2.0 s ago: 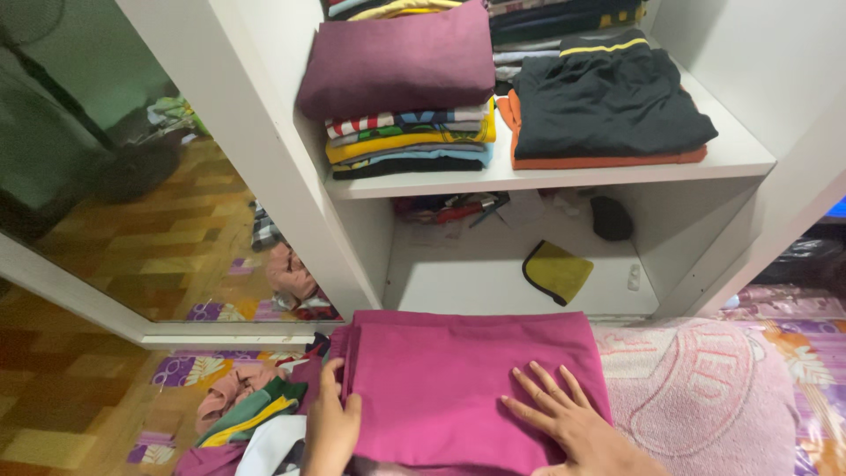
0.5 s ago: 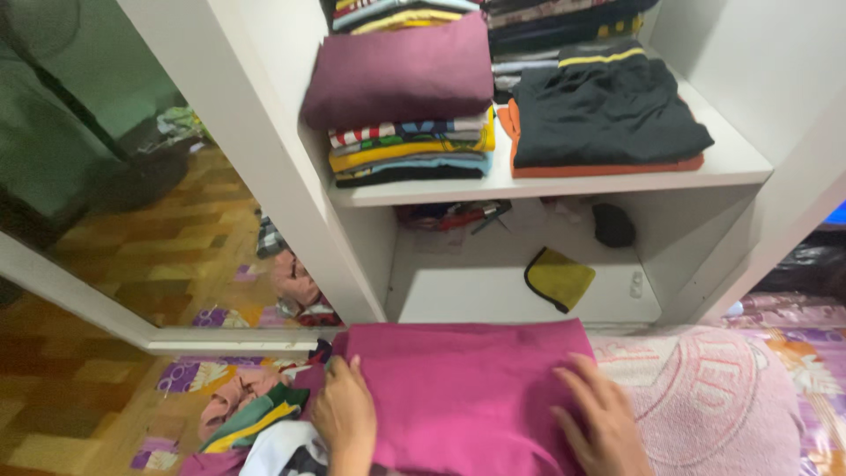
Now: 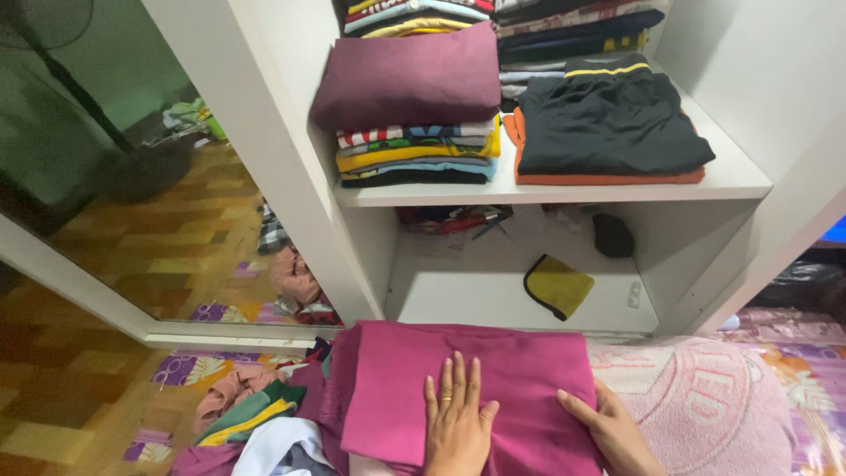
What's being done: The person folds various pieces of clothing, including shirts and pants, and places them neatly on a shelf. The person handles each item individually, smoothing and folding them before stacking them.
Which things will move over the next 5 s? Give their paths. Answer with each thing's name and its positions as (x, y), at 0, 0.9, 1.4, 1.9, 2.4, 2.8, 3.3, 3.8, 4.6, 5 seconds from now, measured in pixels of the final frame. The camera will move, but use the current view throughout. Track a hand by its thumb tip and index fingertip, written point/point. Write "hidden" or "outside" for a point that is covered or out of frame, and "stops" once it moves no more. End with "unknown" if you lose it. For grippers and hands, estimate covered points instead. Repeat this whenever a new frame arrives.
magenta pink garment: (469, 399) (411, 385) (411, 383) (476, 391) (461, 396) (468, 382) (629, 245) (647, 73) (624, 84) (613, 95)
left hand: (496, 399)/(472, 356) (374, 414)/(356, 383) (360, 407)/(347, 388) (455, 367)/(433, 334) (429, 406)/(376, 382) (433, 395)/(416, 392) (533, 241)/(539, 229) (574, 68)/(556, 83) (598, 79)/(586, 45) (589, 91)/(574, 60)
right hand: (566, 395)/(560, 381) (399, 342)/(401, 308) (430, 342)/(435, 331) (521, 394)/(520, 392) (508, 384)/(519, 380) (503, 363)/(503, 377) (663, 222)/(637, 234) (683, 59)/(673, 83) (600, 79)/(607, 40) (592, 85)/(598, 54)

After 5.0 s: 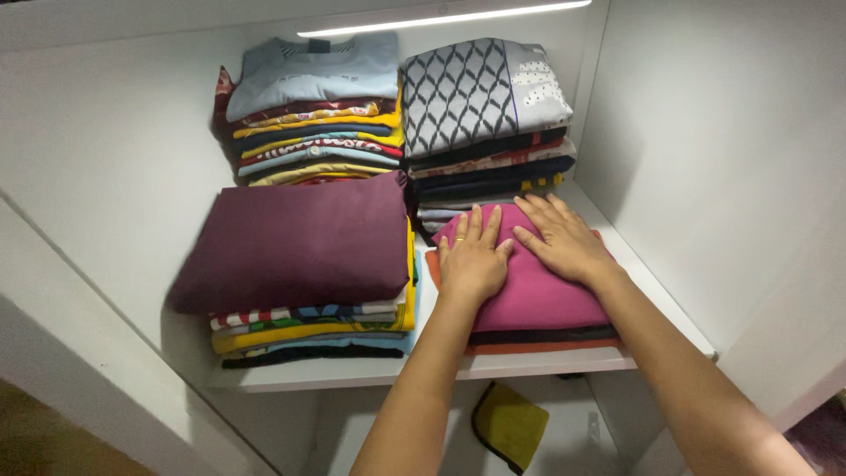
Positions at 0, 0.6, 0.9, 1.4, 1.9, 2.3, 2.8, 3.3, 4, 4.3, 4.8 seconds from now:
magenta pink garment: (529, 275) (525, 273) (529, 304) stops
left hand: (513, 241)/(496, 207) (508, 268)/(483, 230) (486, 383)/(466, 324) outside outside outside outside outside outside/(358, 435) outside outside
right hand: (516, 233)/(521, 198) (513, 238)/(520, 196) (478, 315)/(493, 262) outside outside outside outside outside outside outside outside

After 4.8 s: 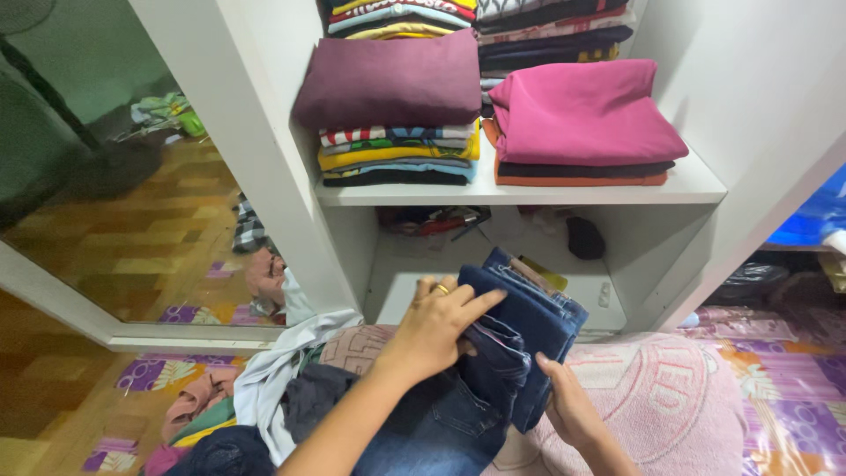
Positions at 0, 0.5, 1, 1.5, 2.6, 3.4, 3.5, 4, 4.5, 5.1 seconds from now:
dark blue jeans: (443, 416) (454, 349) (505, 285) (487, 206) (442, 387) (431, 380) (438, 384) (406, 376) (412, 380) (403, 374)
folded medium blue jeans: (542, 317) (588, 398) (605, 392) stops
left hand: (473, 351)/(497, 302) (472, 220)/(468, 180) (506, 47)/outside unknown
right hand: (544, 358)/(527, 356) (636, 416)/(642, 396) (467, 458)/(464, 399) (558, 386)/(548, 374) (516, 304)/(480, 302) (520, 375)/(554, 344) (522, 376)/(553, 357) (460, 361)/(473, 343) (444, 340)/(454, 325) (421, 359)/(406, 353)

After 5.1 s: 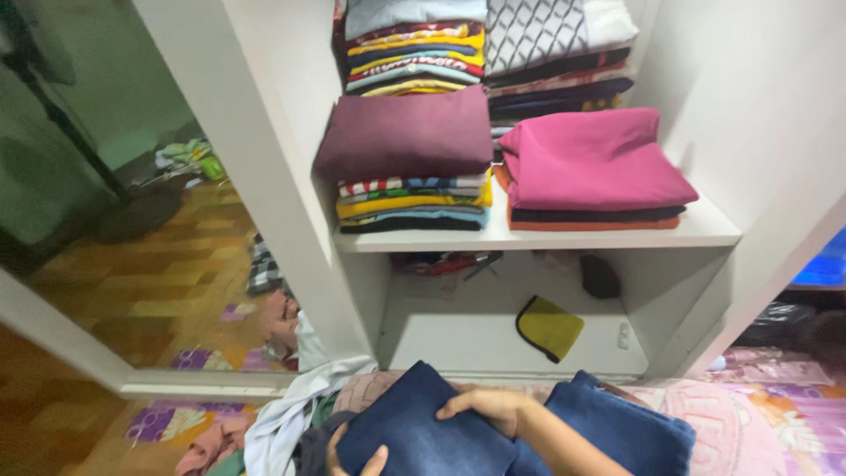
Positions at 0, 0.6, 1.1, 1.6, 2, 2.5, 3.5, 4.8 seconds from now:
dark blue jeans: (423, 430) (594, 295) (622, 136) (616, 139) (617, 151) (613, 140) (635, 177) (635, 177)
folded medium blue jeans: (621, 430) (621, 430) (621, 430) (621, 430) (621, 430) (621, 430) (614, 470) (633, 125)
left hand: (381, 445)/(341, 419) (502, 277)/(508, 268) (566, 122)/(552, 145) (555, 136)/(528, 143) (590, 150)/(572, 122) (576, 166)/(551, 132) (570, 443)/(542, 434) (567, 105)/(547, 132)
right hand: (442, 414)/(425, 407) (625, 261)/(603, 265) (661, 101)/(639, 127) (637, 117)/(644, 125) (595, 151)/(598, 117) (602, 158)/(607, 125) outside/(712, 464) (708, 69)/(684, 96)

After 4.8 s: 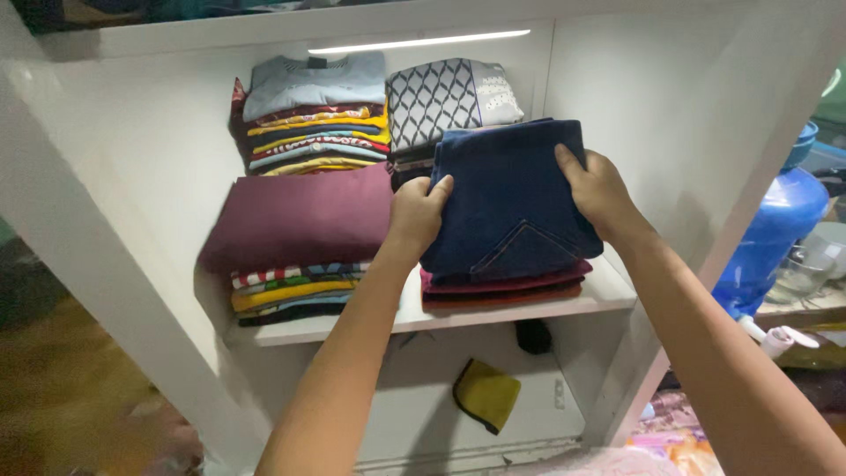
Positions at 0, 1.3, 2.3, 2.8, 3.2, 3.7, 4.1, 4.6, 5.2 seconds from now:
folded medium blue jeans: (509, 198) (486, 212) stops
navy printed shorts: hidden hidden outside outside outside outside outside (424, 433) (441, 407)
left hand: (450, 181)/(439, 203) (469, 235)/(449, 207) outside outside (271, 469)/(307, 440) outside/(400, 414) (419, 459)/(423, 430) (345, 356)/(349, 328) (328, 334)/(315, 307)
right hand: (561, 152)/(550, 172) (482, 201)/(493, 163) outside outside outside/(333, 464) (431, 446)/(426, 439) outside/(441, 463) (543, 400)/(533, 370) (594, 307)/(567, 298)

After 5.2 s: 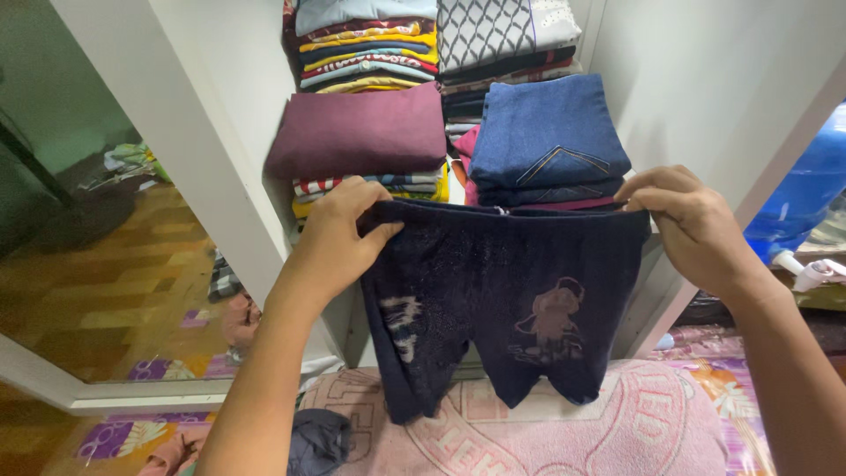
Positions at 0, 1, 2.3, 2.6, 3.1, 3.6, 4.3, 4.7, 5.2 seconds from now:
navy printed shorts: (500, 297) (436, 439) (442, 395) (450, 352) (440, 299) (439, 439) (466, 440) (491, 431) (486, 426)
left hand: (398, 228)/(387, 203) (302, 425)/(289, 413) (337, 354)/(321, 340) (342, 299)/(327, 290) (349, 267)/(315, 245) outside outside (523, 395)/(527, 367) (450, 379)/(433, 377)
right hand: (651, 214)/(624, 206) (432, 475)/(419, 462) (515, 342)/(518, 329) (539, 318)/(536, 307) (559, 283)/(548, 270) outside/(516, 474) outside/(454, 452) (506, 447)/(499, 439) (518, 448)/(490, 441)

